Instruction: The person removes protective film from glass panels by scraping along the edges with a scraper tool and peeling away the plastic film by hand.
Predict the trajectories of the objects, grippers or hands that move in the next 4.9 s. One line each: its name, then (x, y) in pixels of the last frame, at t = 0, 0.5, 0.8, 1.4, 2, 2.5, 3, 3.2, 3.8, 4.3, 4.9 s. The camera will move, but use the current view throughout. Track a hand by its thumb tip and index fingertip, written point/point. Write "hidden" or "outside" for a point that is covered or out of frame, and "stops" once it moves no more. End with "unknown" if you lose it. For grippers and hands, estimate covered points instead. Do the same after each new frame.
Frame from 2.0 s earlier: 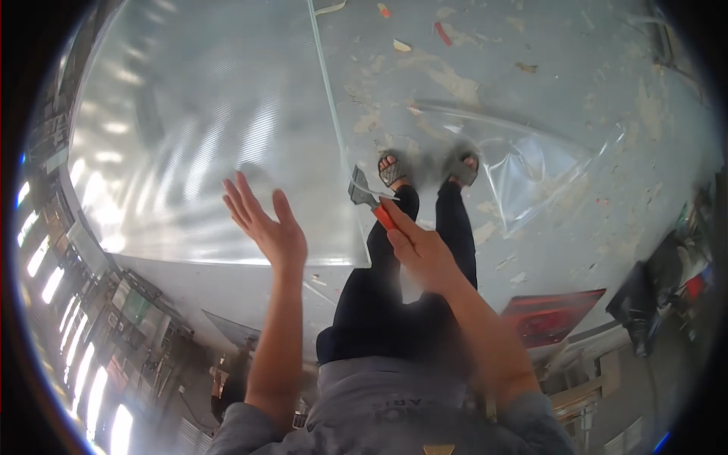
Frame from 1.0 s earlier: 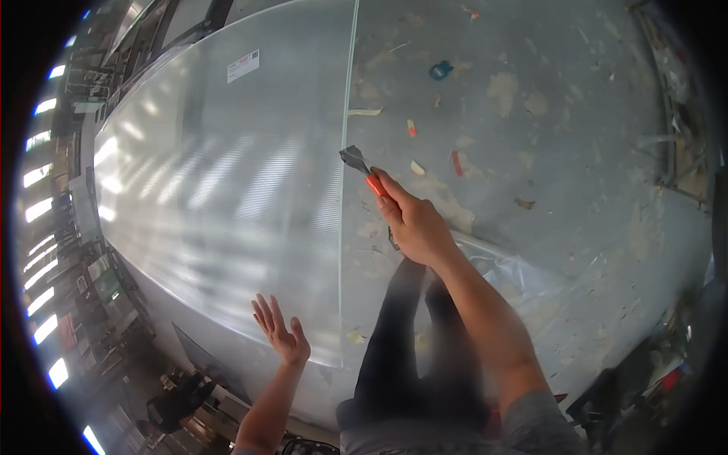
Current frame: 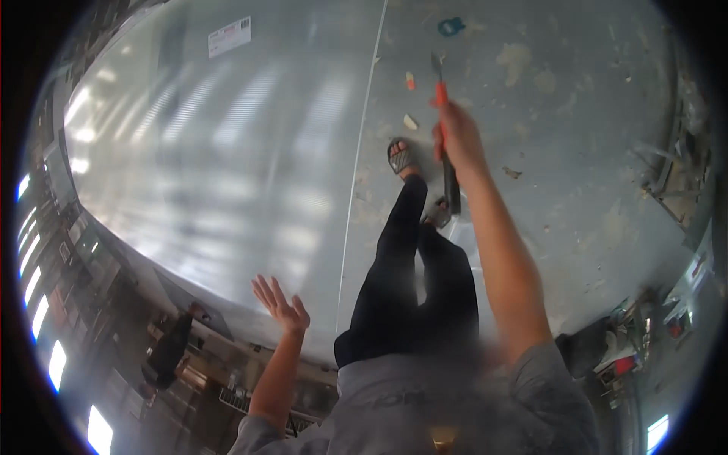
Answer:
scraper with orange and black handle: (444, 116) (374, 210) (378, 215) (349, 302) (340, 312) (344, 309) (415, 302) (381, 351) (355, 326) (360, 349) (356, 351)
left hand: (295, 294)/(272, 275) (296, 294)/(273, 277) (296, 294)/(274, 278) (291, 304)/(271, 290) (330, 360)/(336, 325) (332, 359)/(337, 323) (269, 294)/(252, 279) stops
right hand: (440, 106)/(432, 107) (339, 223)/(363, 202) (356, 205)/(362, 193) (341, 286)/(340, 275) (340, 280)/(339, 272) (345, 272)/(343, 266) (418, 281)/(408, 273) (380, 337)/(377, 330) (347, 318)/(346, 317) (356, 343)/(351, 339) (346, 343)/(349, 336)

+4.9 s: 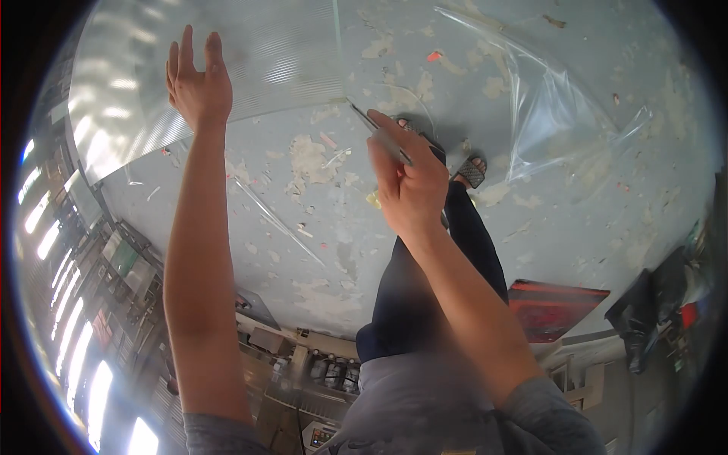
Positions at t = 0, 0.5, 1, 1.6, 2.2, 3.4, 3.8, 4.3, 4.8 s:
scraper with orange and black handle: (404, 171) (401, 166) (396, 163) (387, 66) outside hidden hidden outside (426, 184)
left hand: (217, 34)/(189, 26) (215, 37)/(191, 27) (213, 38)/(190, 28) (213, 39)/(191, 29) (213, 44)/(192, 29) (210, 48)/(190, 38) unknown
right hand: (372, 142)/(377, 117) (369, 137)/(373, 115) (365, 141)/(369, 101) (357, 37)/(361, 21) outside unknown

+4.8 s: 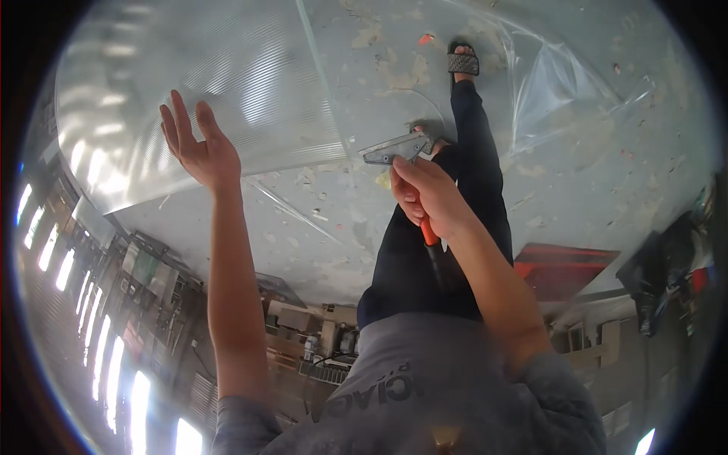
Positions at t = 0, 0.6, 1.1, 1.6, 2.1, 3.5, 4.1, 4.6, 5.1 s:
scraper with orange and black handle: (423, 216) (425, 216) (409, 146) outside hidden (385, 180) (419, 187) (336, 120) (447, 45)
right hand: (399, 158)/(399, 184) (388, 152)/(399, 182) (357, 51)/(375, 82) outside unknown

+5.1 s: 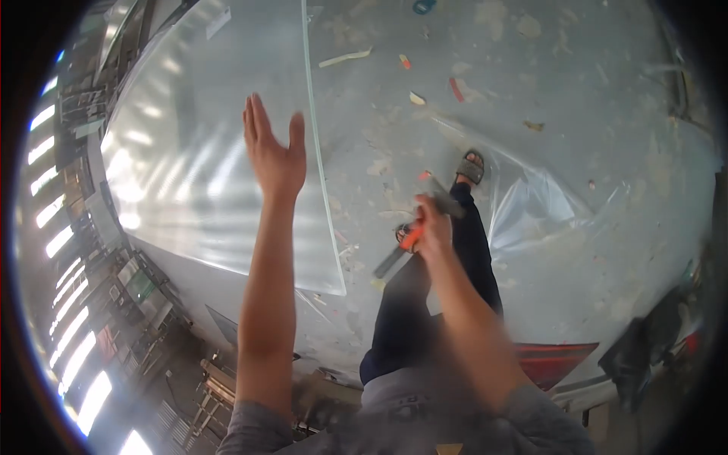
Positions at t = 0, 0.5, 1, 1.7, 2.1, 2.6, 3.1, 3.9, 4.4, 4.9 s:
scraper with orange and black handle: (414, 234) (442, 180) (318, 172) (328, 171) (363, 160) (394, 175) (395, 176) (417, 181) (426, 183) (361, 180)
left hand: (299, 120)/(262, 101) (368, 190)/(369, 181) (304, 222)/(326, 200) (314, 218)/(331, 189) (314, 164)/(308, 145) (298, 101)/(297, 93) (281, 90)/(261, 74) (305, 107)/(298, 101) (358, 145)/(352, 140) (364, 218)/(379, 210)
right hand: (422, 197)/(421, 201) (444, 131)/(430, 146) (320, 115)/(309, 140) (331, 99)/(322, 122) (371, 86)/(355, 106) (402, 105)/(387, 125) (402, 106)/(387, 126) (426, 112)/(411, 130) (436, 115)/(418, 131) (346, 107)/(339, 143)

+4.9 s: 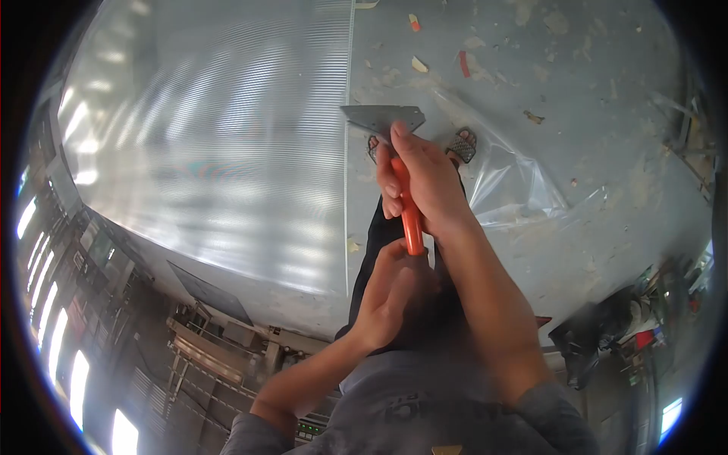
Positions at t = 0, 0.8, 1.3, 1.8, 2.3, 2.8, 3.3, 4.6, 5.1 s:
scraper with orange and black handle: (409, 218) (388, 176) (389, 167) (394, 164) outside (443, 167) outside (408, 195) (365, 231)
left hand: (409, 263)/(415, 242) (420, 212)/(403, 202) (423, 208)/(408, 201) (427, 199)/(416, 190) (419, 31)/(424, 32) unknown
right hand: (404, 121)/(383, 163) (362, 104)/(368, 152) (364, 97)/(372, 142) (364, 88)/(375, 132) outside (433, 108)/(432, 123) outside (450, 110)/(401, 128) (376, 122)/(345, 157)

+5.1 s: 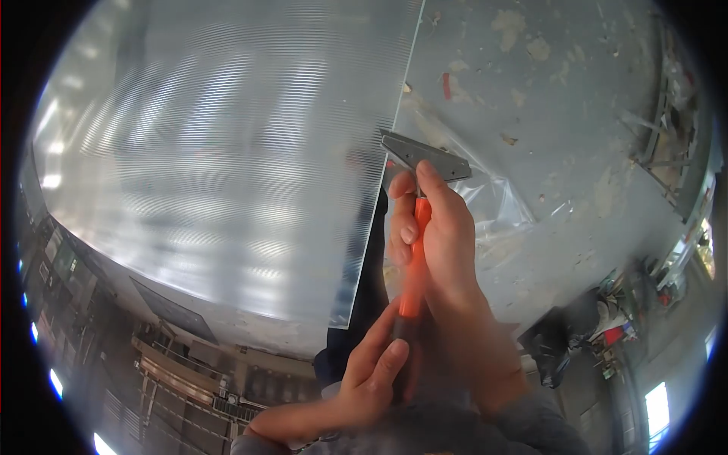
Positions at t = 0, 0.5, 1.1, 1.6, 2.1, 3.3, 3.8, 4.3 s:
scraper with orange and black handle: (415, 267) (424, 238) (134, 125) (134, 126) (133, 125) (326, 376) (326, 428) hidden
left hand: (399, 344)/(398, 297) (387, 312)/(386, 258) (181, 164)/(169, 134) (187, 165)/(168, 138) (183, 171)/(162, 140) (365, 390)/(343, 362) (336, 426)/(335, 403) outside
right hand: (431, 162)/(396, 194) (498, 168)/(446, 158) (434, 108)/(428, 114) (434, 13)/(425, 27) (349, 56)/(452, 16) (440, 256)/(424, 226) (312, 388)/(316, 388) outside

